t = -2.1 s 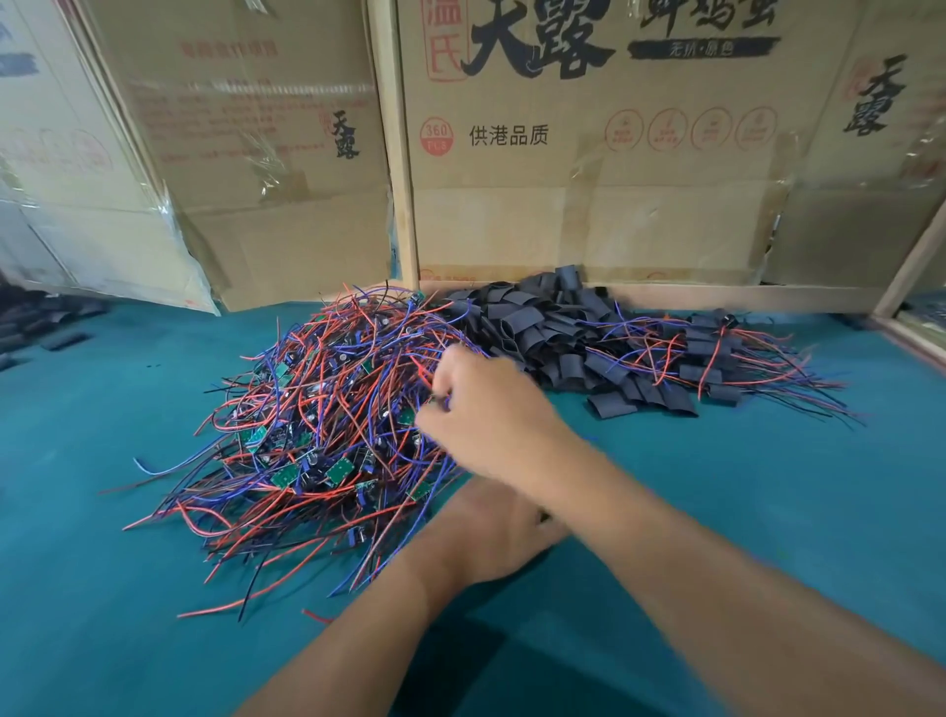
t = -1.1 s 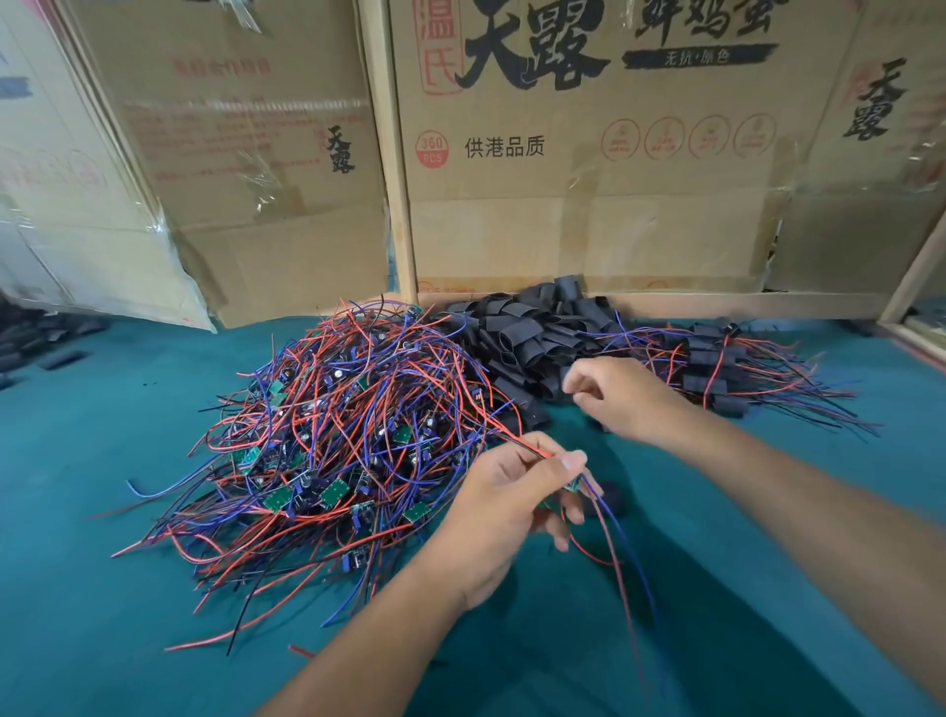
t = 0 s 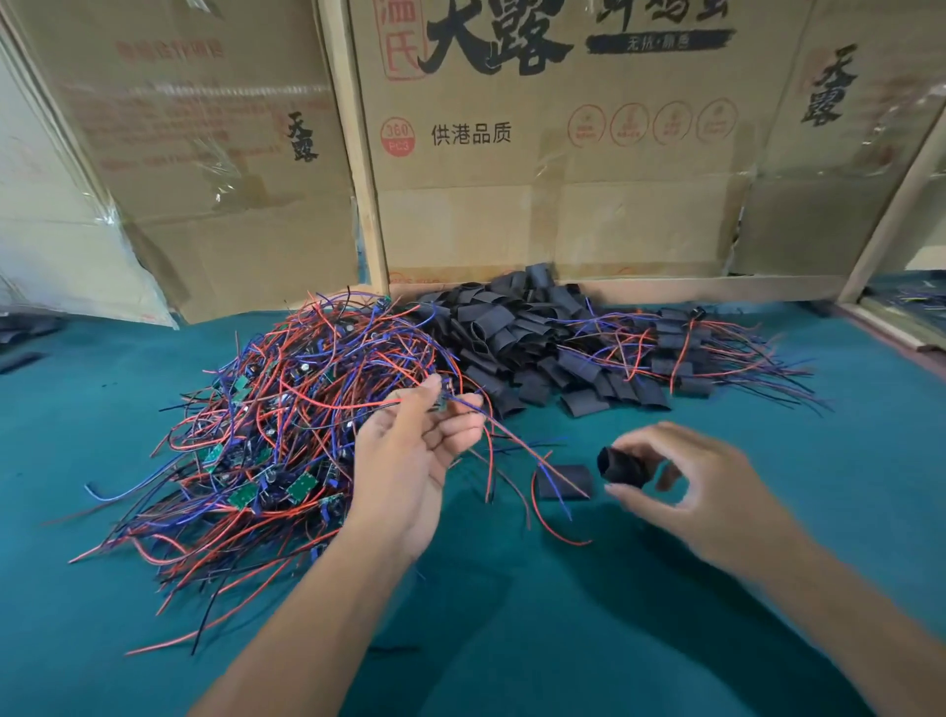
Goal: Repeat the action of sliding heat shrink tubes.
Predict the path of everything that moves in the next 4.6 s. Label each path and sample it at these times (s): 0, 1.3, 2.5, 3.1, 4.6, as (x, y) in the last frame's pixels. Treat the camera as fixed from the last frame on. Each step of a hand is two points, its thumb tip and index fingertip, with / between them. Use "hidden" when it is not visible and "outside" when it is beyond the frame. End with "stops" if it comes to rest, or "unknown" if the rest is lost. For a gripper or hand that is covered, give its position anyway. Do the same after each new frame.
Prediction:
small circuit board with red and blue wires: (442, 396) (418, 387) (545, 459) (589, 467) (636, 449)
black heat shrink tube: (622, 466) (583, 511) (600, 477) (607, 469) (636, 449)
left hand: (441, 380)/(442, 398) (414, 364)/(435, 383) (550, 439)/(544, 469) (577, 457)/(568, 484) (576, 472)/(554, 506)
right hand: (608, 489)/(614, 458) (577, 539)/(576, 501) (584, 499)/(592, 464) (590, 490)/(587, 444) (612, 441)/(607, 435)

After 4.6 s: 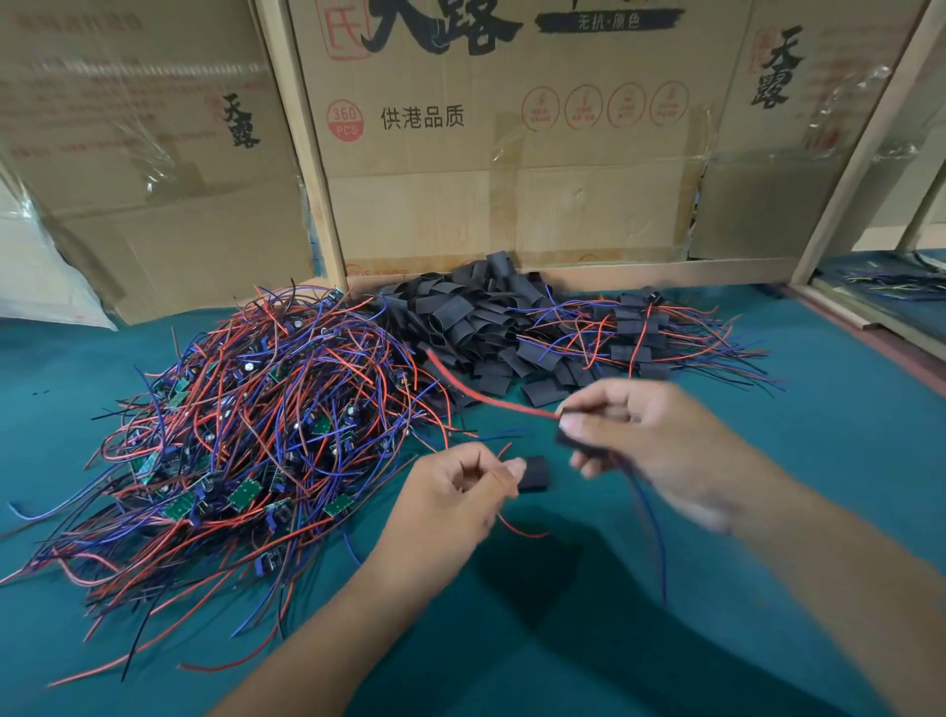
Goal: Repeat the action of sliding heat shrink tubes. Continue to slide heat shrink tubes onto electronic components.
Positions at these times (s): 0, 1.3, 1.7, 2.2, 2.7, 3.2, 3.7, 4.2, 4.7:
small circuit board with red and blue wires: hidden hidden (358, 465) (385, 448) (391, 440) (389, 426) (380, 384) (400, 396) (405, 396)
black heat shrink tube: hidden hidden hidden hidden hidden (576, 409) (573, 407) (579, 426) (518, 466)
left hand: (527, 464)/(504, 501) (365, 491)/(339, 487) (378, 467)/(351, 473) (405, 431)/(383, 445) (413, 428)/(389, 444) (414, 414)/(398, 432) (360, 365)/(385, 378) (393, 385)/(410, 375) (394, 382)/(415, 370)
right hand: (564, 430)/(558, 425) (542, 431)/(537, 439) (547, 427)/(543, 434) (524, 410)/(521, 414) (509, 370)/(512, 372) (589, 397)/(573, 414) (588, 397)/(570, 410) (571, 409)/(563, 410) (518, 465)/(503, 450)

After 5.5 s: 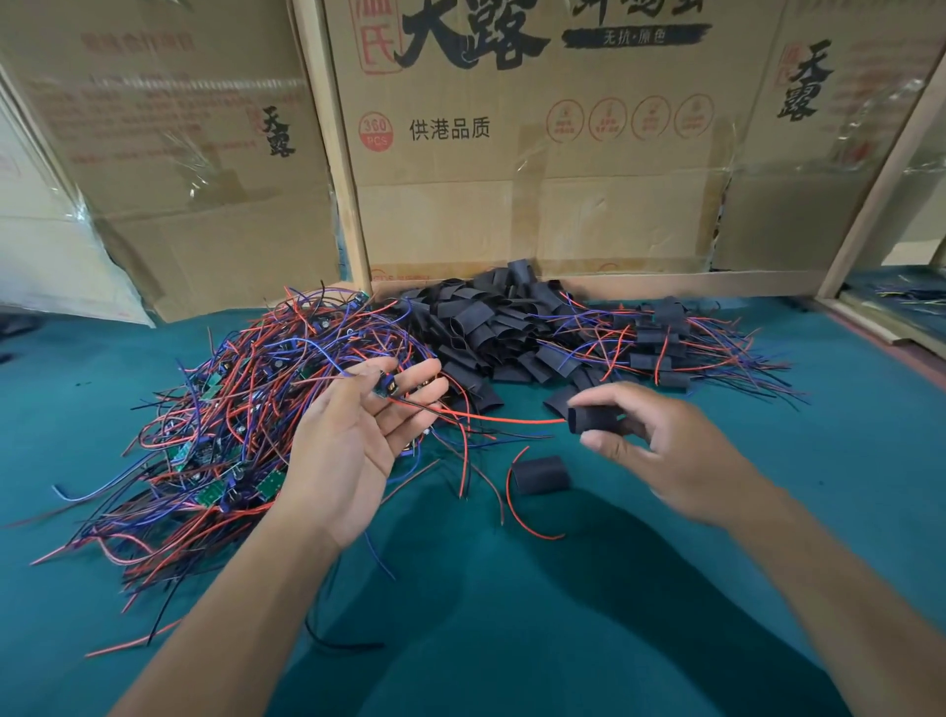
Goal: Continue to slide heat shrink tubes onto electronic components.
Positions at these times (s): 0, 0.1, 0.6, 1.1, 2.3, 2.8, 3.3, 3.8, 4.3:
small circuit board with red and blue wires: (386, 384) (385, 384) (384, 386) (385, 387) (505, 435) (510, 439) stops
black heat shrink tube: (596, 420) (588, 423) (582, 426) (576, 433) (543, 444) (540, 445) stops
left hand: (374, 368)/(392, 360) (373, 368)/(392, 362) (374, 369)/(390, 364) (374, 369)/(391, 364) (501, 444)/(504, 421) (496, 443)/(498, 430) (498, 444)/(499, 440) stops
right hand: (583, 437)/(571, 410) (578, 441)/(565, 410) (574, 444)/(554, 405) (573, 453)/(551, 415) (532, 457)/(535, 425) (529, 461)/(535, 425) (527, 466)/(533, 430) (523, 467)/(534, 434) (525, 454)/(504, 427)

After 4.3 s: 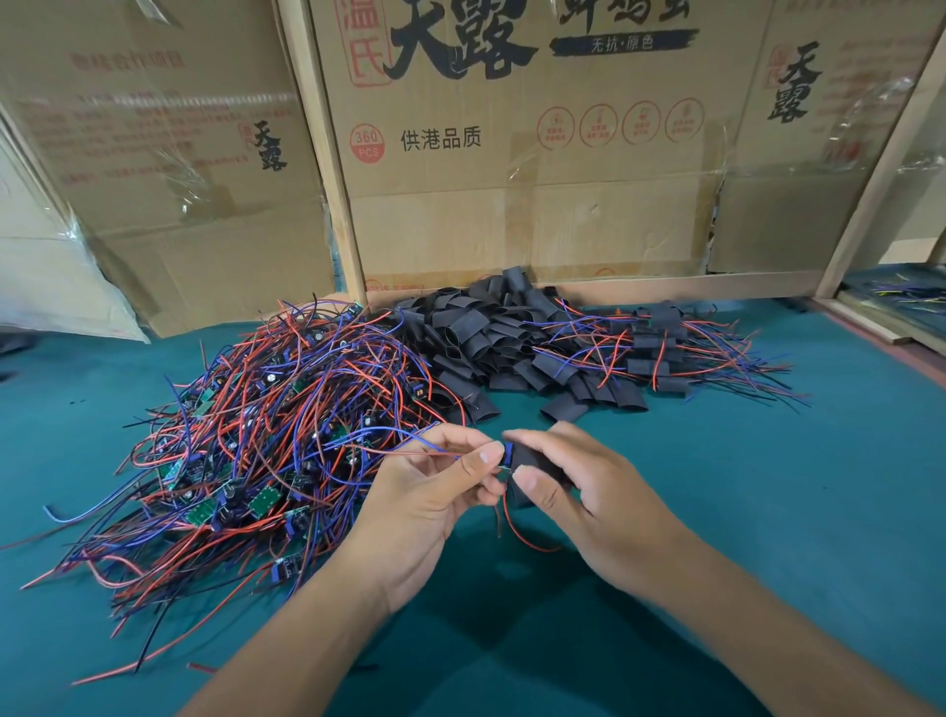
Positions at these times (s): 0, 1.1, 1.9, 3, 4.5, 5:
small circuit board with red and blue wires: (507, 457) (514, 468) (518, 466) (529, 463) (510, 463) (524, 461)
black heat shrink tube: (534, 463) (530, 469) (531, 469) (539, 465) (514, 464) (528, 461)
left hand: (494, 458)/(493, 454) (508, 469)/(500, 464) (500, 464)/(500, 463) (499, 448)/(510, 463) (486, 439)/(495, 472) (507, 456)/(496, 465)
right hand: (519, 466)/(499, 438) (508, 484)/(506, 427) (515, 483)/(504, 444) (532, 469)/(523, 455) (523, 479)/(514, 446) (526, 464)/(528, 483)

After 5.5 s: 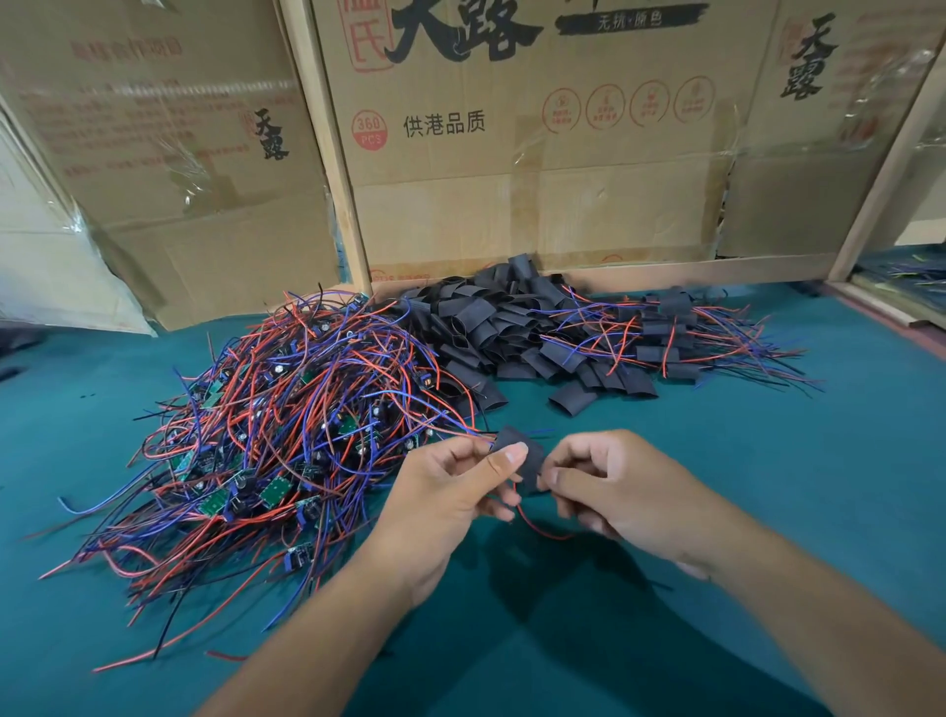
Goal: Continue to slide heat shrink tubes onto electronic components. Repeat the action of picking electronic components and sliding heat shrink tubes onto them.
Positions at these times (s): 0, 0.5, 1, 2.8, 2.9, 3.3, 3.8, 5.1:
small circuit board with red and blue wires: (517, 457) (513, 456) (535, 421) hidden hidden hidden hidden hidden
black heat shrink tube: (517, 457) (513, 456) (535, 421) hidden hidden hidden hidden hidden
small circuit board with red and blue wires: hidden hidden hidden hidden (355, 416) (447, 367) (510, 433) (488, 442)
left hand: (525, 459)/(517, 465) (524, 454)/(510, 475) (516, 436)/(530, 453) unknown
right hand: (543, 476)/(544, 492) (536, 476)/(533, 488) (569, 434)/(574, 451) (337, 431)/(364, 418) (335, 419)/(361, 399) (437, 380)/(445, 367) (518, 436)/(507, 422) (505, 366)/(517, 363)

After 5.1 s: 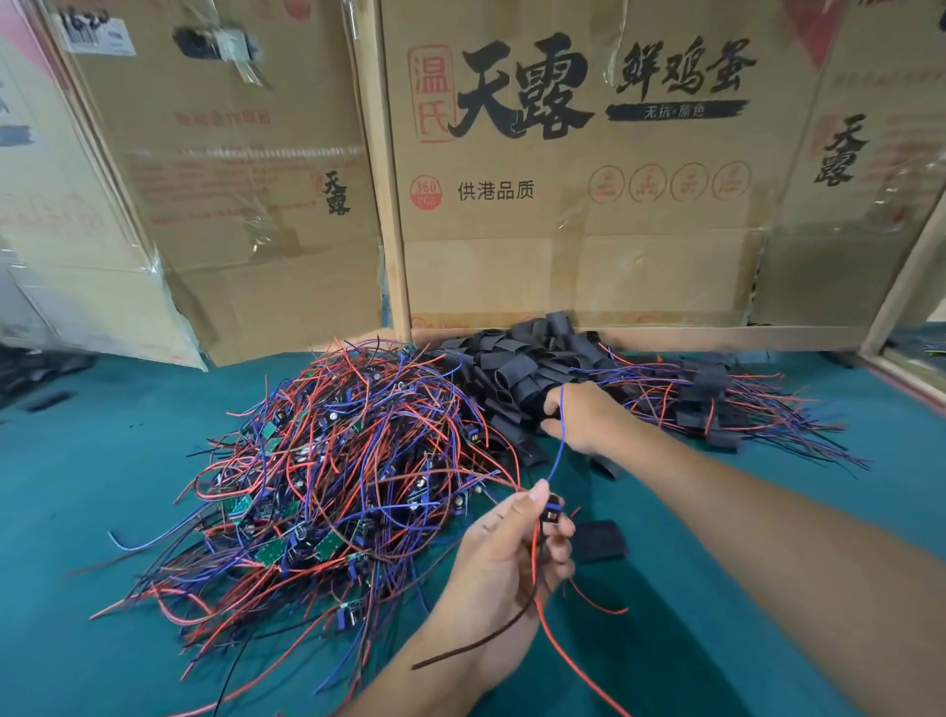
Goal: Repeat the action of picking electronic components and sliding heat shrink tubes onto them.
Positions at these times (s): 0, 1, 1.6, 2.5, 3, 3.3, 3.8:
small circuit board with red and blue wires: (550, 510) (552, 512) (530, 487) (507, 474) (501, 468) (499, 474) (525, 521)
black heat shrink tube: hidden (646, 487) (649, 562) (660, 525) (583, 595) (584, 612) (662, 593)
left hand: (553, 488)/(562, 508) (552, 501)/(560, 500) (529, 482)/(537, 479) (501, 459)/(508, 480) (494, 452)/(501, 470) (491, 454)/(495, 476) (526, 535)/(516, 517)
right hand: (547, 423)/(558, 420) (651, 480)/(656, 505) (637, 594)/(614, 530) (647, 541)/(652, 517) (565, 618)/(577, 571) (576, 631)/(575, 604) (658, 608)/(666, 611)

